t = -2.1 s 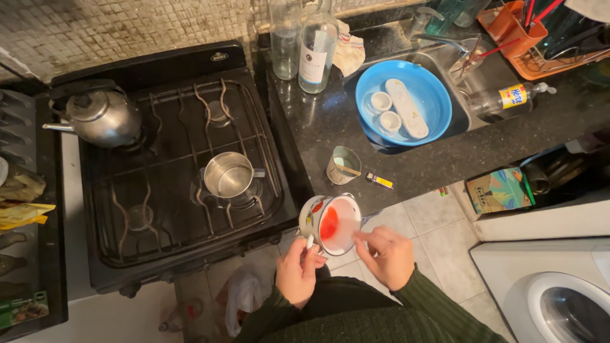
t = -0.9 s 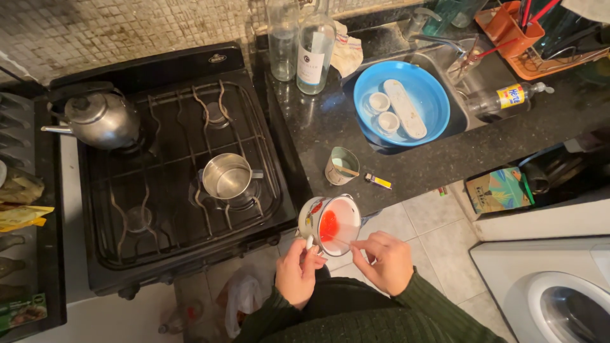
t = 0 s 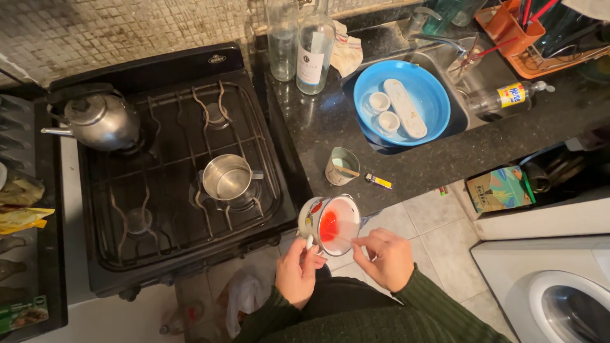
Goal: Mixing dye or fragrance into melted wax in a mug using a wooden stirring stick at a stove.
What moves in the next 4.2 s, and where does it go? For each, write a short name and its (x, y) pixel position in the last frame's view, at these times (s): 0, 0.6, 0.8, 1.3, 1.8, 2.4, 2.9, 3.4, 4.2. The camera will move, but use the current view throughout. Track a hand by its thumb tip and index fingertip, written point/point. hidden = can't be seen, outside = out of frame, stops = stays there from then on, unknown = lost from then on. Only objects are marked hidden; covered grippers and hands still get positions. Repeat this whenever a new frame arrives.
right hand: (357, 248)/(355, 245) (358, 247)/(356, 244) (359, 246)/(356, 242) (363, 235)/(363, 234) (358, 249)/(356, 245) (357, 250)/(356, 247) (360, 242)/(359, 239) (362, 238)/(361, 235) (357, 249)/(355, 245)

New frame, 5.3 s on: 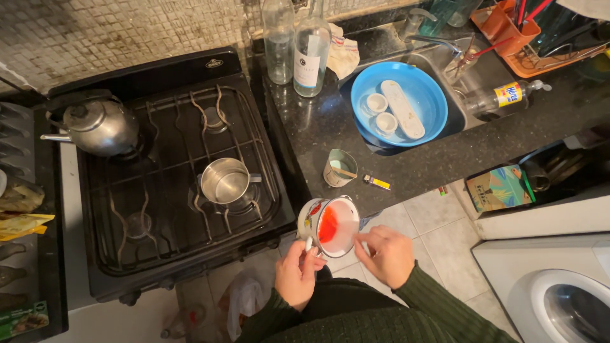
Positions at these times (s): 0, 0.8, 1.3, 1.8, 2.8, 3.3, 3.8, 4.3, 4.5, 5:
right hand: (359, 243)/(358, 240) (356, 247)/(356, 243) (361, 239)/(360, 235) (362, 242)/(360, 238) (359, 245)/(358, 243) (359, 239)/(357, 229) (353, 234)/(359, 226) (359, 226)/(364, 226) (359, 224)/(368, 228) (351, 244)/(345, 236)

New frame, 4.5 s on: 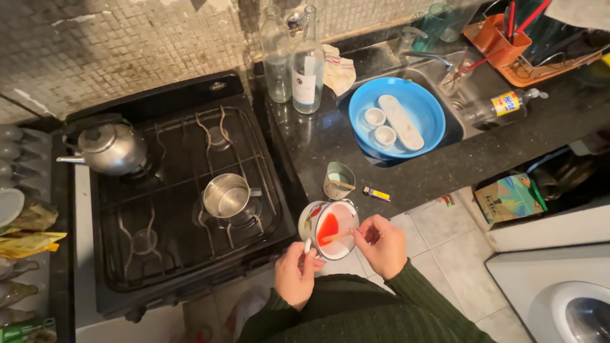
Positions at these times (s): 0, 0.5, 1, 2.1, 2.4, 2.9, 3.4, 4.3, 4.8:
wooden stirring stick: (340, 235) (334, 246) (339, 242) stops
right hand: (354, 233)/(362, 237) (346, 252)/(340, 245) (349, 254)/(345, 244) (348, 253)/(345, 245) (346, 256)/(342, 249) (347, 253)/(343, 246) stops

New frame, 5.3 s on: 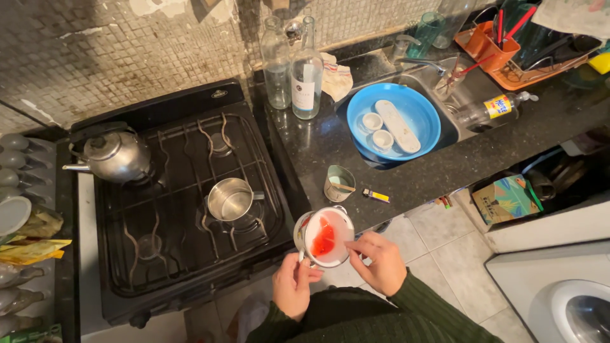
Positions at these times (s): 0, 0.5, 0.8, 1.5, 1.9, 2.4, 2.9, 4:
wooden stirring stick: (337, 243) (329, 249) (337, 247) (337, 253) (335, 252) (341, 243) (326, 250) (330, 250)
left hand: (308, 263)/(309, 260) (306, 266)/(312, 264) (305, 266)/(310, 266) (306, 266)/(307, 265) (305, 265)/(306, 265) (302, 263)/(300, 259) (304, 261)/(301, 258) (299, 265)/(296, 263)
right hand: (351, 254)/(347, 247) (340, 255)/(330, 249) (349, 255)/(338, 252) (345, 260)/(337, 257) (345, 260)/(333, 254) (349, 251)/(344, 248) (335, 260)/(328, 256) (346, 254)/(341, 250)

